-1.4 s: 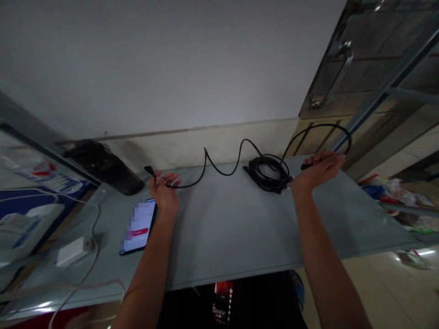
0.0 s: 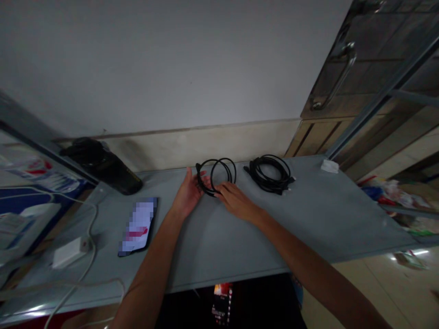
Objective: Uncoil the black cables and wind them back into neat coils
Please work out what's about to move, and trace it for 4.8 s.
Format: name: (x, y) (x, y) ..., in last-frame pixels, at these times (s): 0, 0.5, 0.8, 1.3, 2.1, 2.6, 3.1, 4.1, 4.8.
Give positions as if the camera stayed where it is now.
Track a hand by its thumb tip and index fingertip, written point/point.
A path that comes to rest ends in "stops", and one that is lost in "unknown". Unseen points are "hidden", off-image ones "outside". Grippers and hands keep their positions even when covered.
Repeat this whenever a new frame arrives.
black cable: hidden hidden hidden hidden hidden hidden hidden (270, 171) (274, 163)
left hand: (191, 167)/(205, 173) (210, 178)/(211, 175) (202, 169)/(211, 178) (208, 178)/(205, 177) (199, 179)/(191, 173) (197, 180)/(194, 178) (196, 183)/(196, 178) (194, 182)/(196, 176) (193, 181)/(196, 176)
right hand: (215, 196)/(213, 191) (213, 204)/(217, 196) (214, 204)/(217, 198) (222, 196)/(221, 195) (229, 193)/(222, 190) (234, 190)/(222, 184) (239, 190)/(224, 182) (253, 174)/(259, 173) (271, 157)/(269, 162)

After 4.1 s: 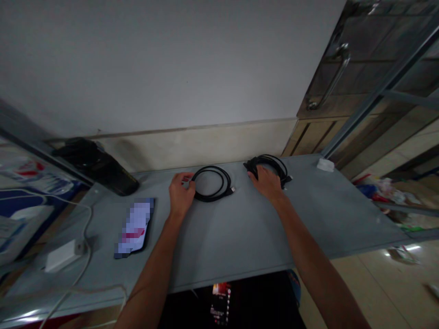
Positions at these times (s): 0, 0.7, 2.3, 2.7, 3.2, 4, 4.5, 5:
black cable: (268, 170) (272, 162) (267, 77) (270, 140) (289, 85) (301, 72) (305, 68) (290, 71)
left hand: (191, 182)/(194, 176) (190, 180)/(194, 176) (202, 178)/(204, 175) (203, 179)/(204, 175) (234, 172)/(230, 161) (267, 115)/(264, 119) (246, 130)/(244, 129) (226, 127)/(222, 124)
right hand: (250, 173)/(257, 172) (269, 156)/(266, 161) (299, 37)/(276, 84) (270, 123)/(275, 137) (330, 46)/(311, 78) outside/(388, 47) outside/(370, 57) (391, 14)/(341, 65)

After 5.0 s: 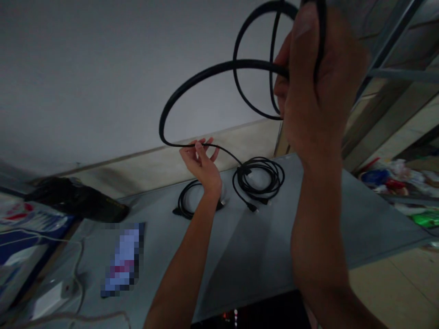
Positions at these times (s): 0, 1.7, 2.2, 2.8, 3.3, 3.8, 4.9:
black cable: (240, 78) (198, 136) (227, 139) (162, 176) (173, 207) (186, 210) (193, 204)
left hand: (196, 144)/(195, 139) (182, 221)/(197, 213) (177, 228)/(193, 219) (189, 219)/(200, 216) (190, 222)/(185, 233) (189, 228)/(192, 235) (181, 196)/(176, 202)
right hand: outside/(282, 65) (331, 36)/(299, 78) unknown

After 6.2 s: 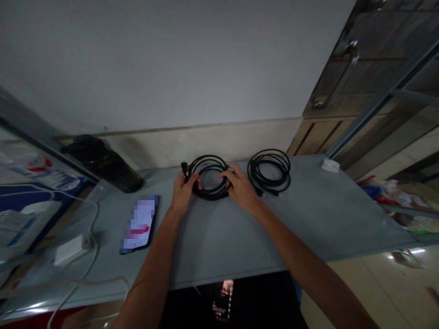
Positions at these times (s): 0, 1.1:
left hand: (200, 172)/(195, 168) (198, 182)/(193, 171)
right hand: (232, 185)/(218, 178) (238, 181)/(230, 175)

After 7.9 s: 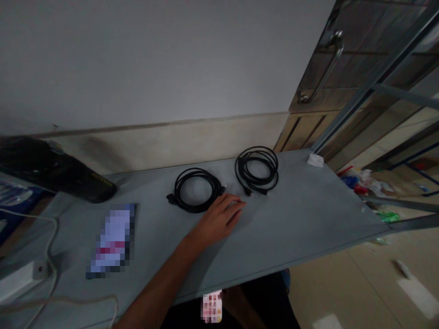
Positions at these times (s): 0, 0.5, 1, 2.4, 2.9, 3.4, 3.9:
black cable: (257, 168) (257, 168) (258, 168) (253, 194) (253, 193) (254, 196) (261, 203)
black cable: (258, 172) (258, 172) (258, 171) (253, 197) (253, 196) (253, 198) (255, 206)
smartphone with lit screen: hidden (211, 306) (212, 303) (211, 304) (212, 304) (212, 303) (218, 312)
left hand: (240, 214)/(248, 206) (267, 210)/(271, 191) (268, 200)/(261, 184) (261, 222)/(254, 213) (249, 215)/(259, 203) (251, 220)/(254, 211) (251, 214)/(255, 210)

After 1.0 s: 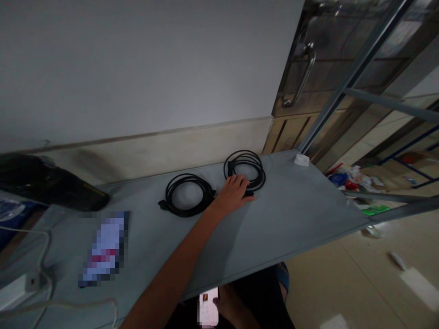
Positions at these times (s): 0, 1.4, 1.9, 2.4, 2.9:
black cable: (245, 171) (239, 196) (239, 195) (242, 197) (246, 203)
black cable: (246, 174) (241, 198) (241, 197) (242, 199) (245, 207)
left hand: (256, 200)/(250, 185) (248, 222)/(243, 213) (237, 215)/(247, 204) (240, 220)/(244, 212) (238, 214)/(242, 210)
right hand: (215, 304)/(208, 284) (212, 317)/(209, 288) (214, 304)/(205, 280) (216, 306)/(206, 281) (249, 283)/(241, 277)

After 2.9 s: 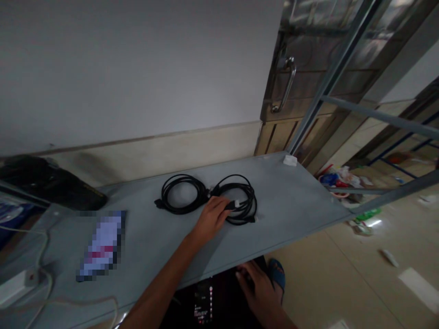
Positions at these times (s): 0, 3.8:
black cable: (235, 198) (206, 258)
left hand: (229, 209)/(233, 206) (257, 254)/(252, 238)

